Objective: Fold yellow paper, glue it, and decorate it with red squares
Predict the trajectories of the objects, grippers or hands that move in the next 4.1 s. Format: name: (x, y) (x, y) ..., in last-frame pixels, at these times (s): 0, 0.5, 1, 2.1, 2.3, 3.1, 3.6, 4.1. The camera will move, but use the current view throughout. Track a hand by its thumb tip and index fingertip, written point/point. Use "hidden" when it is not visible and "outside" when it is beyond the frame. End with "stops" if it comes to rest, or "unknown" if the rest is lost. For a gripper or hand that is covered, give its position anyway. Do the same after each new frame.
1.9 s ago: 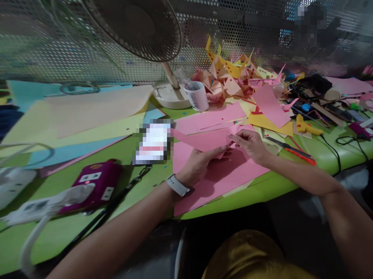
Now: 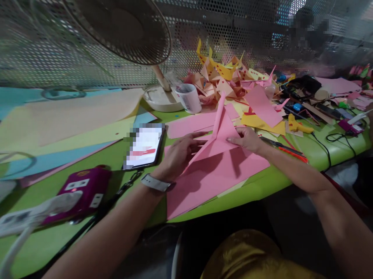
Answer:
folded pink paper: (218, 138) (216, 133) (210, 133) (211, 139) (211, 136) (211, 132) (206, 128) (174, 130)
black-handled scissors: hidden hidden hidden (257, 121) (259, 122) (237, 123) (238, 119) (225, 136)
yellow paper piece: (262, 124) (262, 124) (262, 124) (263, 106) (255, 108) (255, 129) stops
small pink paper sheet: (263, 105) (263, 105) (263, 105) (263, 95) (262, 98) (269, 111) stops
right hand: (224, 141)/(231, 142) (225, 125)/(241, 135) (263, 132)/(263, 137) (266, 125)/(264, 121) (270, 125)/(271, 124) (224, 135)/(236, 123) (224, 125)/(240, 117) (217, 147)/(230, 140)

